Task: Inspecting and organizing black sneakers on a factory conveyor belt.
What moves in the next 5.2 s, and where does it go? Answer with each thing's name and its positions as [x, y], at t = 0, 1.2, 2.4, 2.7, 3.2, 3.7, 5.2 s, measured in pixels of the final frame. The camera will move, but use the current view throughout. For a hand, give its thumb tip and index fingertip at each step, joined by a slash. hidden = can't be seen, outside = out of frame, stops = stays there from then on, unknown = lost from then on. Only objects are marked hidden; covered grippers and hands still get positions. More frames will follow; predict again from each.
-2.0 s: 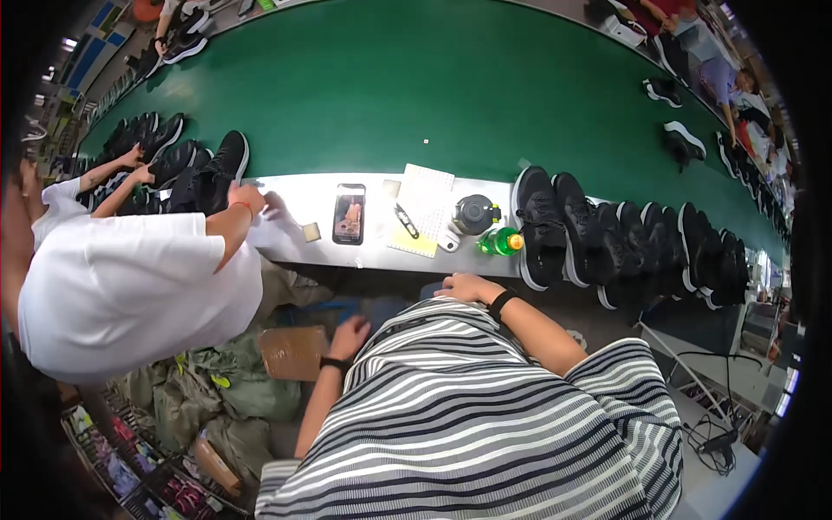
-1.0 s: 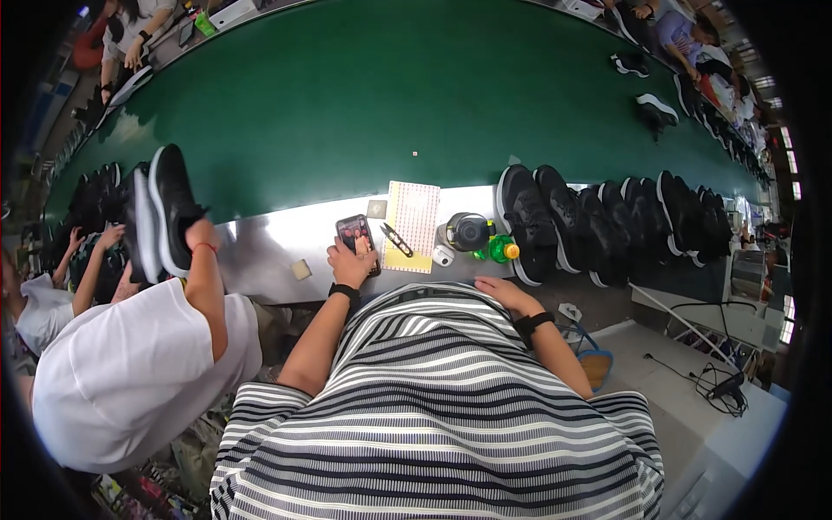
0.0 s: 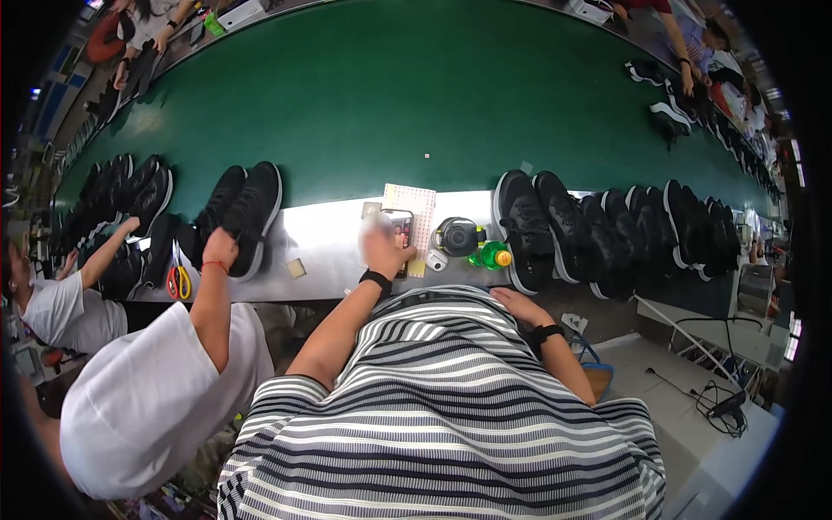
smartphone: [397, 237] [405, 251] stops
left hand: [410, 251]/[373, 222] [410, 217]/[394, 194] [360, 327]/[345, 319] [410, 380]/[401, 375] [432, 413]/[431, 411] [457, 390]/[451, 393] [463, 403]/[455, 405]
right hand: [492, 293]/[488, 293] [497, 291]/[493, 292] [508, 294]/[506, 294] [506, 300]/[507, 294] [485, 331]/[485, 319] [413, 355]/[408, 350] [420, 365]/[418, 362]

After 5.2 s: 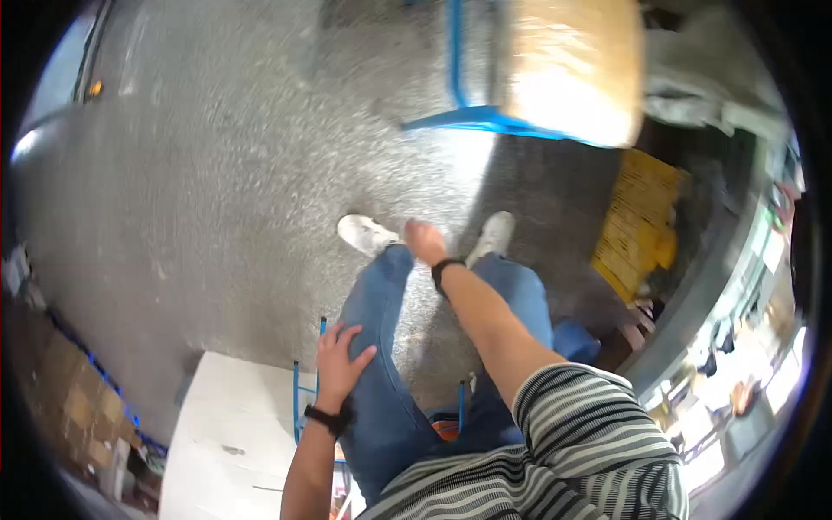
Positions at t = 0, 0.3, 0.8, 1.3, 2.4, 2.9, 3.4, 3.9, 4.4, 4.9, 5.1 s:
small beige square eraser: hidden [559, 359] [707, 439] [714, 327] [707, 342] stops
black sneaker with white sole: hidden hidden hidden hidden hidden [770, 250] [770, 250] [770, 250] [754, 238] [766, 276] [768, 288]
black sneaker with white sole: hidden hidden hidden hidden hidden [767, 301] [767, 301] [767, 301] [757, 296] [765, 346] [767, 365]
left hand: [369, 356]/[354, 334] [463, 369]/[465, 336] [694, 413]/[694, 394] [705, 305]/[700, 292] [698, 299]/[695, 291] [710, 270]/[712, 273] [731, 284]/[726, 276] [783, 243]/[784, 232] [760, 217]/[760, 216] [774, 263]/[768, 264] [778, 268]/[772, 274]
right hand: [402, 228]/[404, 222] [539, 353]/[545, 337] [692, 434]/[709, 413] [643, 427]/[642, 411] [632, 414]/[622, 395] [636, 416]/[627, 397] [640, 409]/[629, 392] [742, 326]/[730, 318] [734, 284]/[725, 294] [745, 334]/[743, 322] [746, 350]/[750, 336]

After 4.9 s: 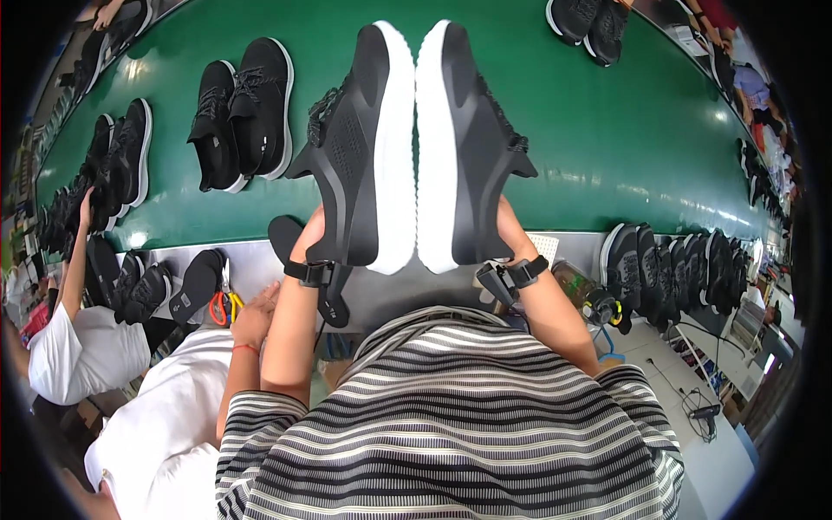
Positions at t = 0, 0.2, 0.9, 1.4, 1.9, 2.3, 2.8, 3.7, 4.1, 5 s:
black sneaker with white sole: [364, 149] [374, 148] [392, 143] [395, 126] [403, 148] [404, 155] [399, 162] [410, 180] [414, 167] [443, 145]
black sneaker with white sole: [465, 147] [497, 160] [594, 184] [586, 151] [479, 149] [485, 152] [529, 156] [527, 183] [529, 170] [504, 151]
left hand: [343, 204]/[354, 196] [342, 207]/[358, 206] [378, 273]/[321, 215] [392, 252]/[345, 204] [405, 207]/[374, 168] [377, 179]/[368, 154] [356, 240]/[342, 192] [355, 195]/[393, 184] [361, 181]/[401, 173] [405, 150]/[409, 133]
right hand: [467, 190]/[454, 181] [488, 199]/[465, 194] [528, 253]/[594, 211] [522, 237]/[583, 195] [469, 207]/[495, 166] [499, 177]/[501, 159] [546, 237]/[540, 185] [559, 173]/[517, 160] [557, 181]/[519, 175] [529, 171]/[519, 163]

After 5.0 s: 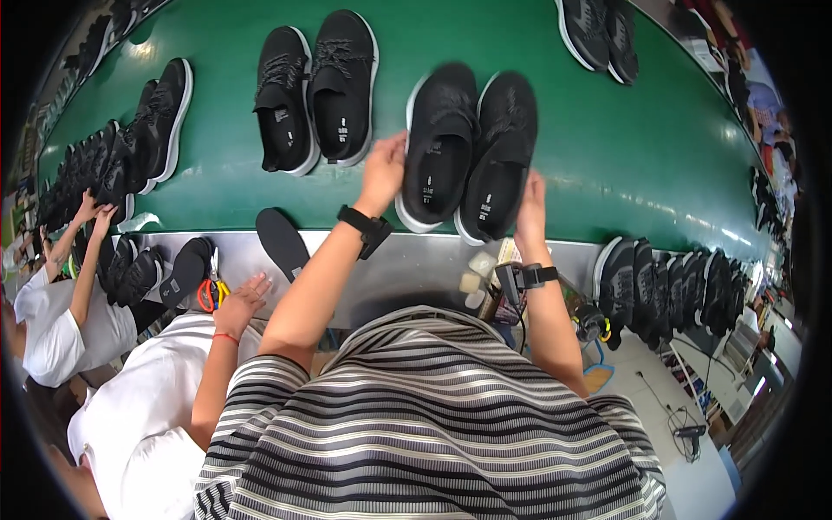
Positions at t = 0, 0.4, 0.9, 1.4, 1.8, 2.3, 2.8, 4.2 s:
black thread snips: hidden [487, 290] [487, 290] [487, 288] [488, 286] [489, 288] [450, 199] [471, 160]
black sneaker with white sole: [438, 146] [441, 145] [466, 65] [577, 44] stops
black sneaker with white sole: [499, 156] [501, 141] [487, 111] hidden hidden hidden hidden hidden
left hand: [400, 148]/[405, 130] [380, 200]/[390, 191] [357, 214]/[362, 205] [353, 189]/[348, 180] [381, 170]/[365, 162] [395, 168]/[387, 166] [412, 170]/[408, 170] [451, 195]/[446, 191]
right hand: [526, 177]/[517, 168] [491, 201]/[467, 186] [508, 73]/[498, 68] [472, 62]/[478, 58] [491, 297]/[499, 285] [493, 292]/[498, 291] [440, 170]/[433, 173] [464, 157]/[462, 157]

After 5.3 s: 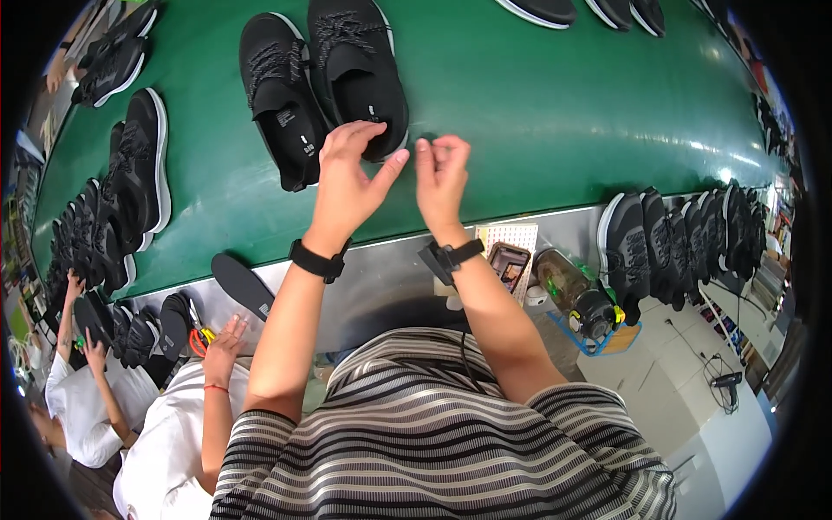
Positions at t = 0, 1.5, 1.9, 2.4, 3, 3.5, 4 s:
black thread snips: [432, 152] [423, 258] [447, 293] [447, 293] hidden hidden hidden
black sneaker with white sole: [608, 12] [608, 12] [608, 12] [556, 83] [325, 258] [303, 310] [295, 269]
black sneaker with white sole: [646, 17] [646, 17] [646, 17] [542, 160] [474, 262] [355, 293] [355, 293]
left hand: [395, 150]/[382, 131] [348, 216]/[342, 210] [377, 285]/[366, 267] [532, 114]/[530, 44] [289, 334]/[273, 208] [330, 344]/[279, 303] [343, 361]/[268, 326]
right hand: [420, 142]/[436, 142] [423, 271]/[426, 257] [477, 230]/[487, 224] [492, 165]/[508, 177] [498, 296]/[518, 235] [391, 348]/[375, 332] [330, 260]/[328, 254]

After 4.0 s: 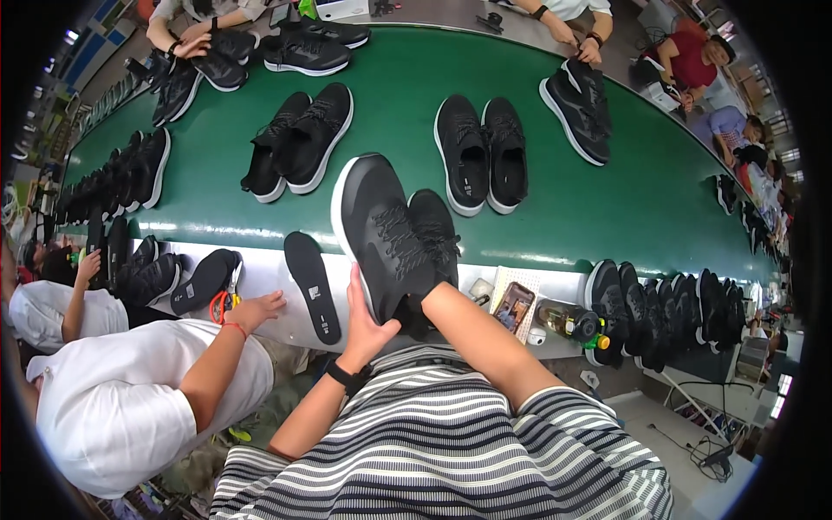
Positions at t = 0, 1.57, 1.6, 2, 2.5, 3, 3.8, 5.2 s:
black sneaker with white sole: [383, 240] [323, 316] [323, 318] [313, 331] [311, 300] [314, 293] [349, 276] [349, 276]
black sneaker with white sole: [434, 237] [434, 237] [434, 237] [434, 237] [426, 255] [444, 244] [422, 249] [422, 267]
left hand: [393, 319]/[352, 264] [289, 284]/[312, 265] [292, 285]/[315, 267] [294, 293]/[315, 274] [271, 284]/[302, 265] [279, 291]/[302, 268] [356, 274]/[337, 261] [408, 214]/[397, 209]
right hand: [389, 267]/[387, 265] [368, 314]/[363, 306] [368, 317]/[366, 310] [382, 340]/[381, 323] [410, 282]/[414, 268] [420, 260]/[434, 266] [416, 274]/[419, 265] [419, 273]/[418, 255]

